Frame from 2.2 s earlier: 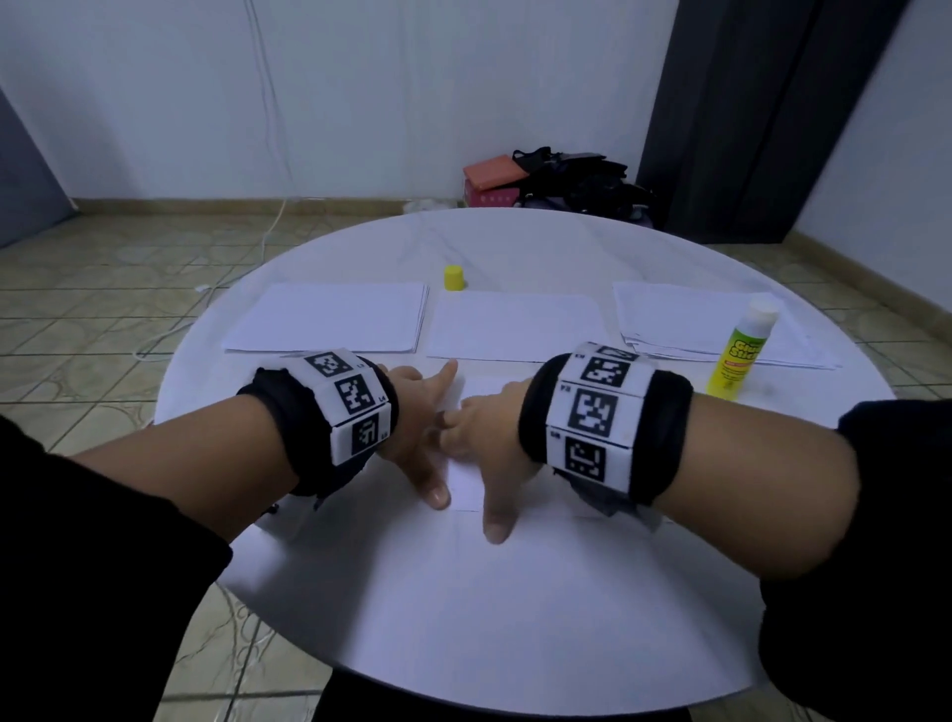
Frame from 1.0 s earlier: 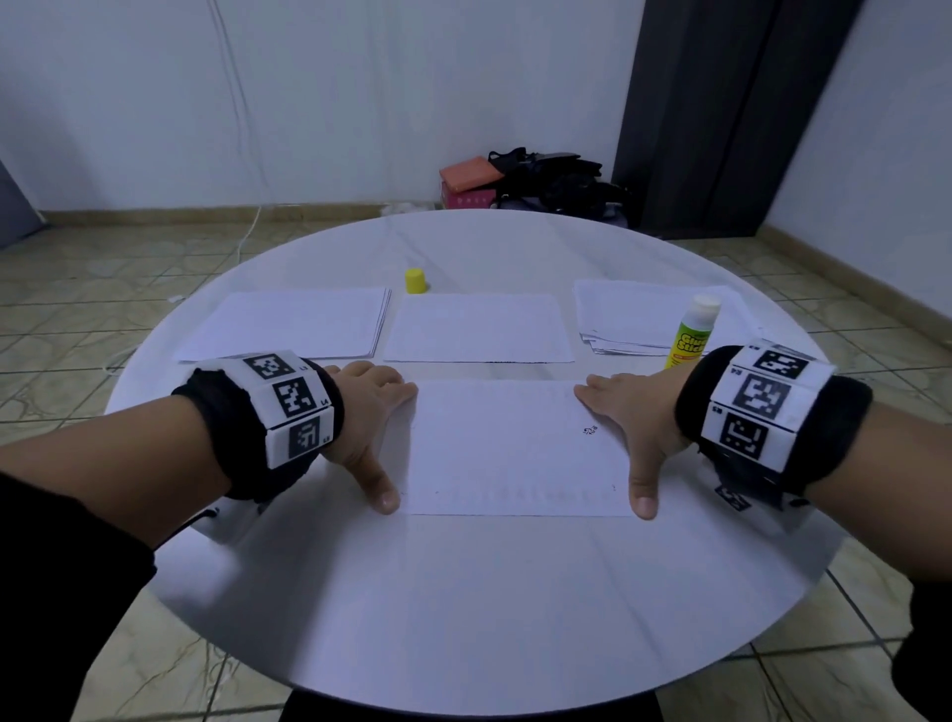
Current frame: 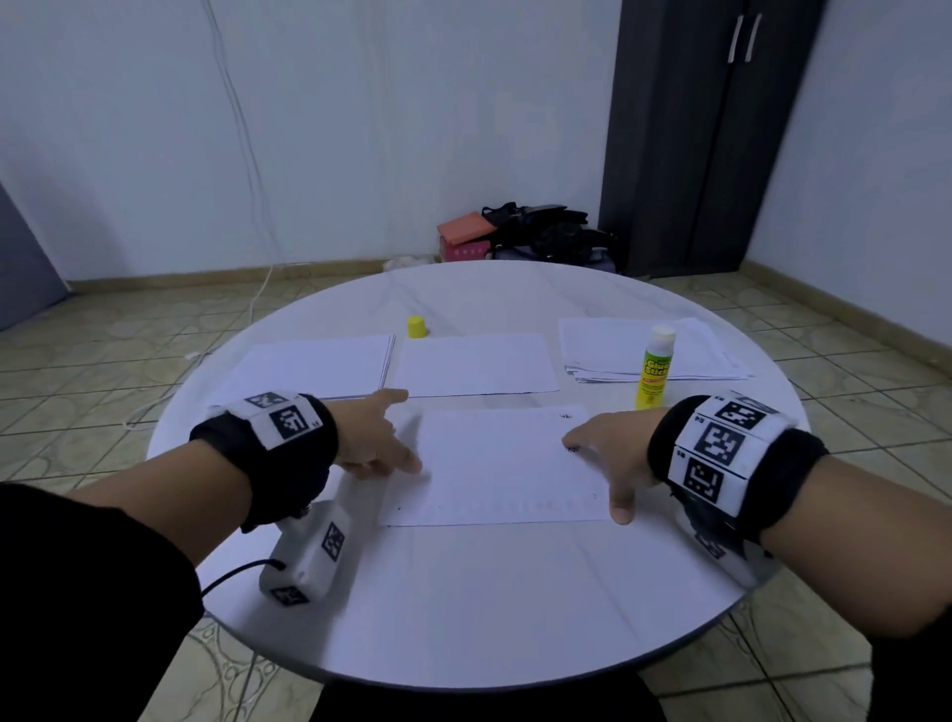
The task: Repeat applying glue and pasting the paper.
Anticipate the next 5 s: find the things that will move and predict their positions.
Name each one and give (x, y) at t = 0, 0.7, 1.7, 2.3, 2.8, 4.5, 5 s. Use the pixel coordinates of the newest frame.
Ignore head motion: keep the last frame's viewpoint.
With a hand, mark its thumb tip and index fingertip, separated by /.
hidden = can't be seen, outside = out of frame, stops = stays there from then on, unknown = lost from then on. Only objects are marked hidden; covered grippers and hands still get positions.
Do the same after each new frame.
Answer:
white paper sheet with pen marks: (495, 464) (495, 464) (495, 464) (499, 465) (472, 368) hidden (491, 383)
left hand: (416, 473)/(406, 396) (419, 485)/(419, 387) (412, 485)/(423, 401) (405, 501)/(434, 466) (390, 415)/(411, 364) (585, 349)/(575, 334) (589, 357)/(571, 306)
right hand: (622, 515)/(575, 445) (621, 514)/(573, 444) (623, 515)/(575, 445) (616, 518)/(575, 455) (542, 404)/(547, 401) (711, 402)/(722, 398) (698, 362)/(701, 359)

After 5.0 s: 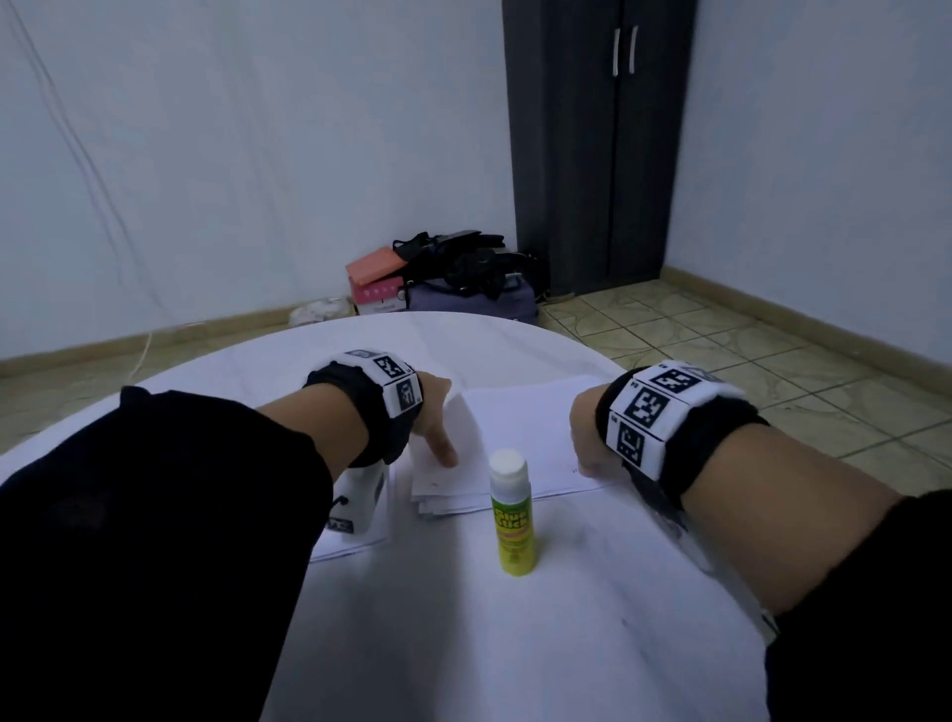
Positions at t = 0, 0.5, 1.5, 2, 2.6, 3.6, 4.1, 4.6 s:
yellow glue stick: (512, 512) (512, 512) (512, 512) (512, 512) (512, 514) (10, 640) (251, 585) (79, 662)
white paper sheet with corner marks: (513, 436) (507, 432) (514, 413) (308, 507) outside outside stops
left hand: (456, 458)/(437, 380) (437, 432)/(440, 397) (432, 431)/(427, 419) (198, 516)/(186, 495) outside/(118, 692) outside outside outside/(90, 638)
right hand: (595, 451)/(602, 440) (583, 466)/(596, 460) (588, 442)/(600, 423) (548, 567)/(576, 509) (514, 552)/(544, 532) (3, 624)/(63, 614) (246, 561)/(286, 550) (87, 632)/(119, 636)

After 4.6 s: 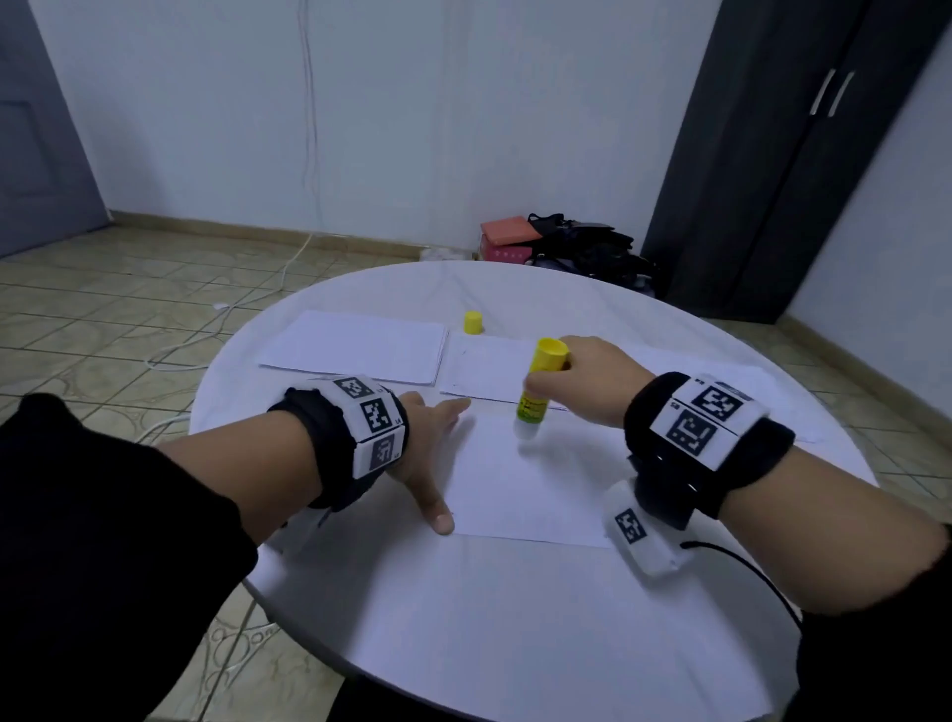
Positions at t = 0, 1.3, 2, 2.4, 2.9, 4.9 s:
yellow glue stick: (540, 387) (620, 482) (642, 419) (672, 482) (707, 397) hidden
left hand: (452, 533)/(461, 398) (430, 527)/(467, 427) (427, 525)/(490, 428) (427, 525)/(490, 426) (425, 531)/(488, 404) (323, 368)/(299, 341)
right hand: (527, 379)/(545, 386) (607, 480)/(617, 478) (633, 413)/(650, 422) (663, 477)/(679, 480) (700, 408)/(710, 417) (409, 384)/(431, 354)

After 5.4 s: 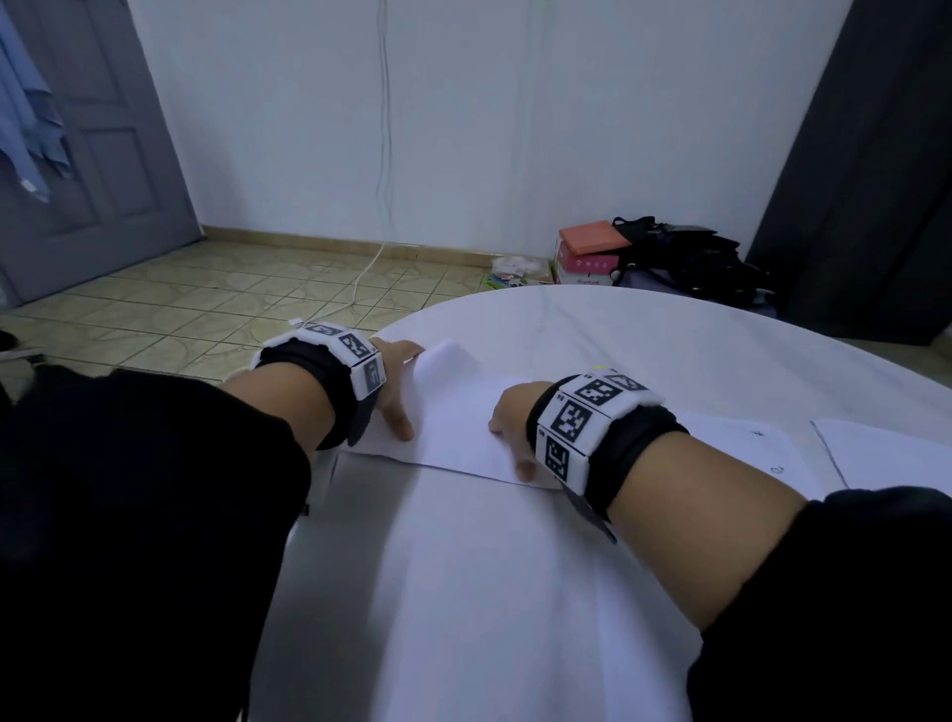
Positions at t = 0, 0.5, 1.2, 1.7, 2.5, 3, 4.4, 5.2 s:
blank white paper sheet: (458, 417) (436, 406) (459, 392) (499, 360) (849, 721) outside (803, 688) (791, 676)
left hand: (408, 441)/(411, 349) (406, 386)/(399, 395) (391, 398)/(391, 404) (428, 374)/(417, 377) outside/(688, 700) outside/(679, 716) outside/(681, 719) outside

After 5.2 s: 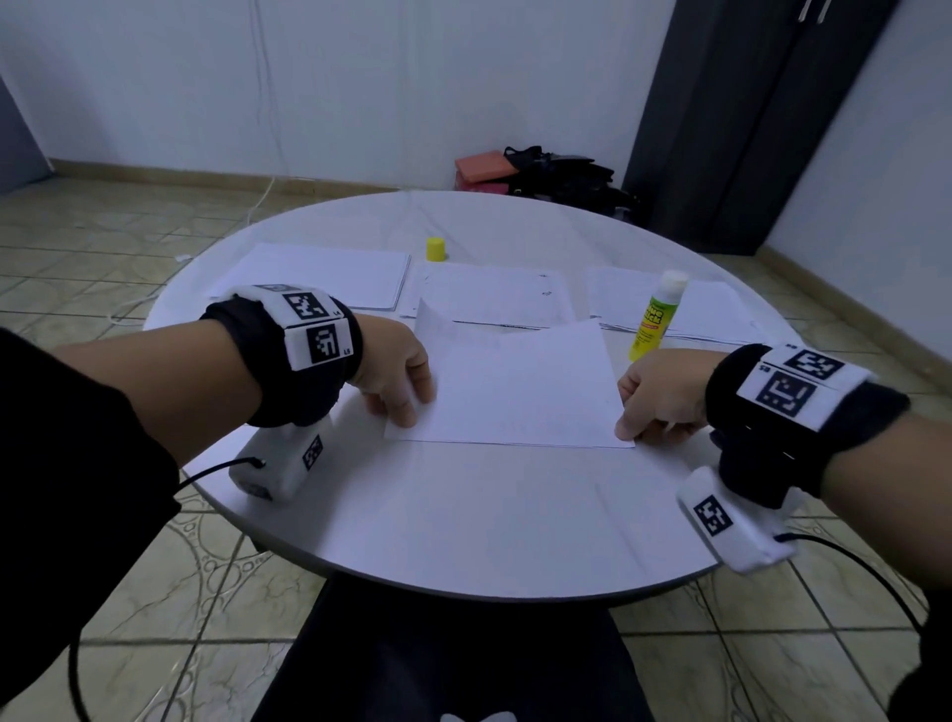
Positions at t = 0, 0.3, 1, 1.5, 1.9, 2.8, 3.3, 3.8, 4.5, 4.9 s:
left hand: (418, 421)/(431, 397) (417, 422)/(431, 396) (416, 420)/(430, 398) (413, 420)/(427, 396) (410, 422)/(409, 390) (514, 436)/(501, 371) (401, 436)/(428, 341) (403, 439)/(431, 344) (404, 440)/(419, 346) (400, 440)/(420, 341)
right hand: (617, 437)/(631, 423) (621, 439)/(629, 430) (621, 439)/(625, 425) (621, 440)/(626, 431) (622, 433)/(589, 351) (614, 431)/(589, 380) (619, 440)/(587, 381) (506, 402)/(486, 361) (582, 444)/(544, 350) (617, 451)/(580, 353)

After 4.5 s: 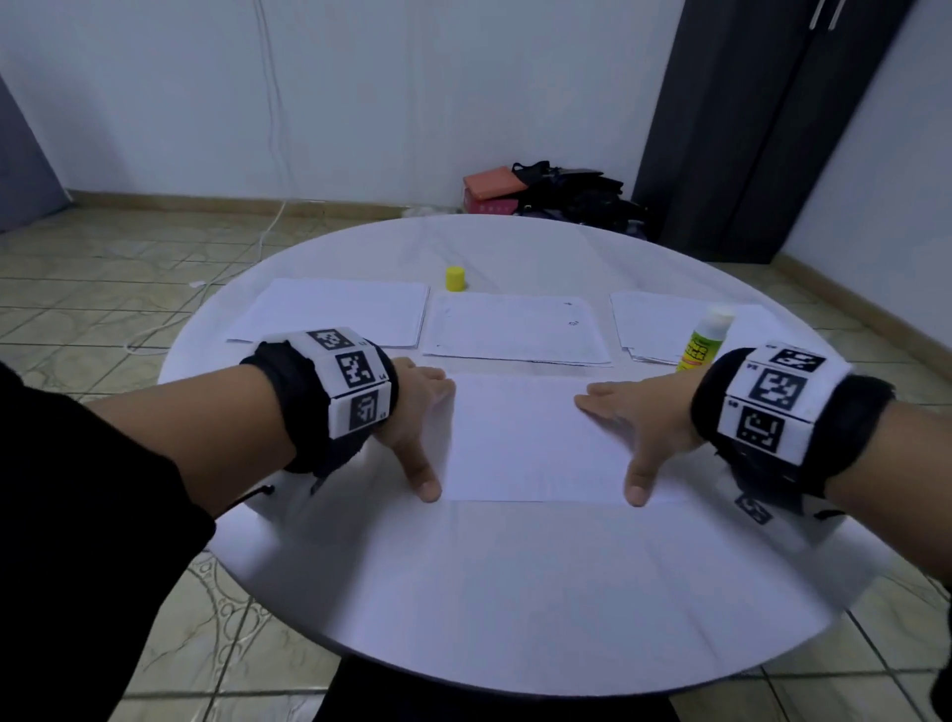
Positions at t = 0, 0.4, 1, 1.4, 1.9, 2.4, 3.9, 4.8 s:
blank white paper sheet: (535, 439) (535, 439) (535, 439) (535, 439) (535, 439) (531, 415) (520, 328) (584, 314)
left hand: (435, 496)/(444, 387) (430, 495)/(445, 382) (467, 479)/(439, 340) (466, 430)/(439, 348) (464, 426)/(447, 336) (408, 405)/(441, 372) (469, 367)/(452, 306) (600, 380)/(582, 341)
right hand: (628, 497)/(577, 389) (667, 504)/(615, 391) (669, 510)/(603, 387) (672, 503)/(610, 445) (675, 502)/(614, 442) (605, 429)/(636, 424) (561, 359)/(575, 340) (675, 444)/(667, 449)

